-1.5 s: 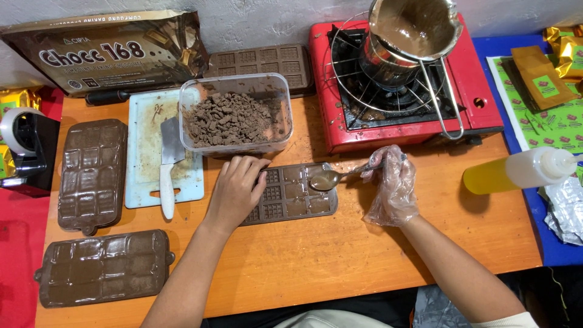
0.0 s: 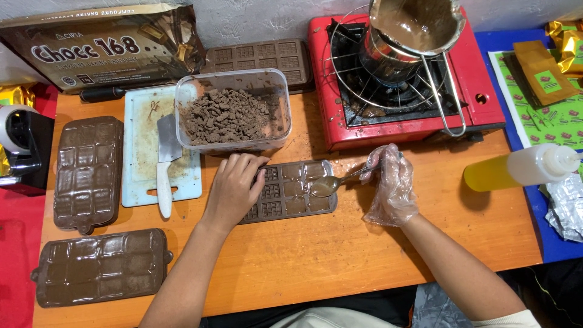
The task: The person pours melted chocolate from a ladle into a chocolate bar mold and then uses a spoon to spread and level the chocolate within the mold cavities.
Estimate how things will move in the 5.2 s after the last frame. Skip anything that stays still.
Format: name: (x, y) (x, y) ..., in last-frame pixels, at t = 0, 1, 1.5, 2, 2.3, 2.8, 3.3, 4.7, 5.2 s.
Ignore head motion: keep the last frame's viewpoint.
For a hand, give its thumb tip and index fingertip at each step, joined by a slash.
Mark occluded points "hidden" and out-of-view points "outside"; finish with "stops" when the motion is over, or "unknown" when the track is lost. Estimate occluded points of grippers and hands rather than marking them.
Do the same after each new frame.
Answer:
metal spoon: (346, 179) (345, 173) (344, 169) (340, 170) (339, 165) (338, 164) (346, 167) (341, 164) (344, 178)
right hand: (389, 143)/(364, 164) (397, 141)/(374, 159) (394, 142)/(376, 162) (387, 146)/(370, 163) (387, 144)/(370, 158) (383, 145)/(365, 164) (397, 144)/(376, 160) (385, 147)/(367, 162) (389, 146)/(364, 168)

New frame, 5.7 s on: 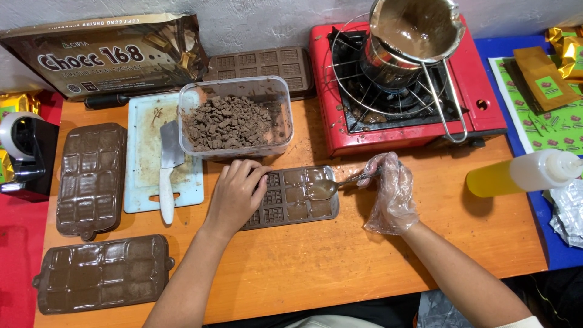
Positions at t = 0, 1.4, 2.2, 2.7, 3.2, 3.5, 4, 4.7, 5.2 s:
metal spoon: (344, 183) (345, 195) (348, 194) (343, 197) (343, 195) (345, 188) (345, 185) stops
right hand: (393, 150)/(369, 172) (388, 157)/(362, 180) (395, 155)/(367, 180) (383, 159)/(359, 179) (378, 159)/(357, 179) (393, 156)/(367, 177) (392, 155)/(364, 176) (392, 157)/(365, 176) (390, 156)/(370, 175)

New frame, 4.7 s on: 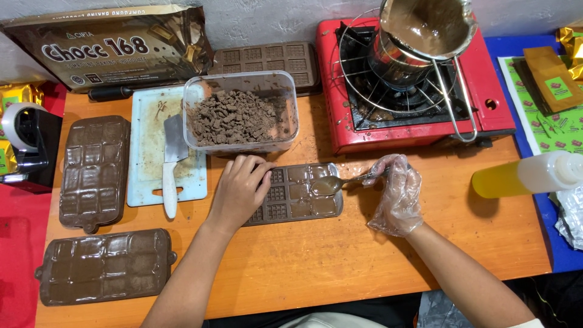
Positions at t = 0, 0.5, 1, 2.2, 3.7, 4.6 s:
metal spoon: (349, 180) (348, 178) (328, 186) (326, 189) (329, 198) (327, 200)
right hand: (398, 154)/(371, 174) (396, 153)/(376, 172) (368, 166)/(351, 184) (368, 167)/(350, 185) (369, 169)/(354, 191) (365, 172)/(348, 192)

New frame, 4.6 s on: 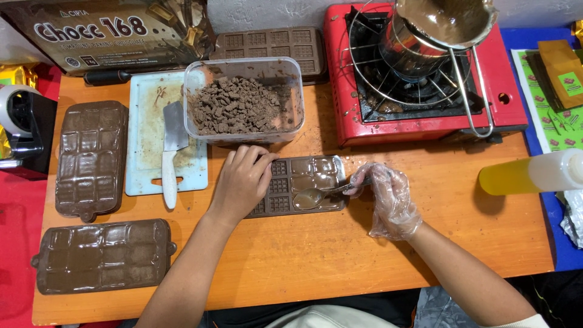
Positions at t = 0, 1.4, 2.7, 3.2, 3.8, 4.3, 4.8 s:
metal spoon: (332, 192) (332, 181) (330, 168) (329, 169) (332, 168) (331, 181) (332, 193)
right hand: (372, 165)/(353, 185) (380, 159)/(360, 177) (372, 155)/(354, 166) (371, 155)/(353, 166) (378, 151)/(360, 165) (378, 159)/(360, 176) (376, 162)/(357, 182)

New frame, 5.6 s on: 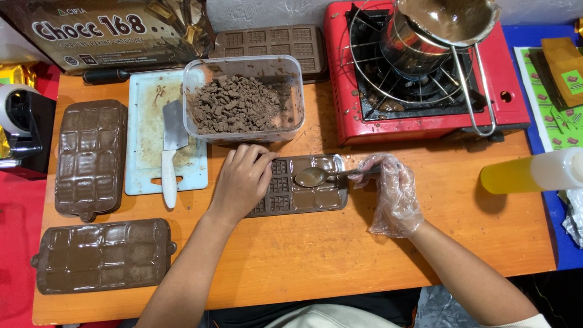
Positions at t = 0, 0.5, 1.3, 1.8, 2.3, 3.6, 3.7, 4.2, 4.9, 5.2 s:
metal spoon: (335, 174) (333, 171) (333, 166) (349, 163) (350, 169) (353, 187) (351, 189) (358, 171) stops
right hand: (387, 155)/(364, 172) (382, 155)/(362, 170) (382, 152)/(362, 166) (404, 145)/(380, 160) (411, 146)/(381, 163) (407, 152)/(376, 175) (401, 153)/(373, 176) (419, 146)/(382, 165) (419, 147)/(390, 164) (425, 148)/(394, 163)

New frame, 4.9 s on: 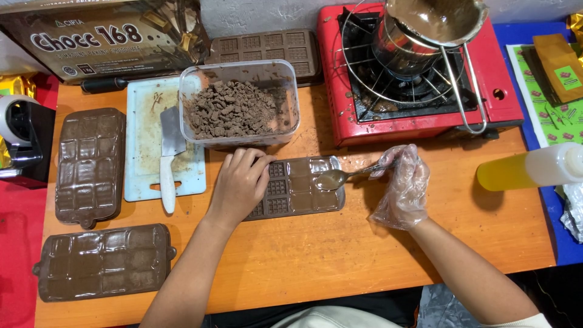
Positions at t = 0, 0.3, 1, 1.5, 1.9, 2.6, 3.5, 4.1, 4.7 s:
metal spoon: (354, 173) (357, 170) (355, 173) (355, 164) (351, 165) (352, 160) (350, 164) (353, 160) (349, 169)

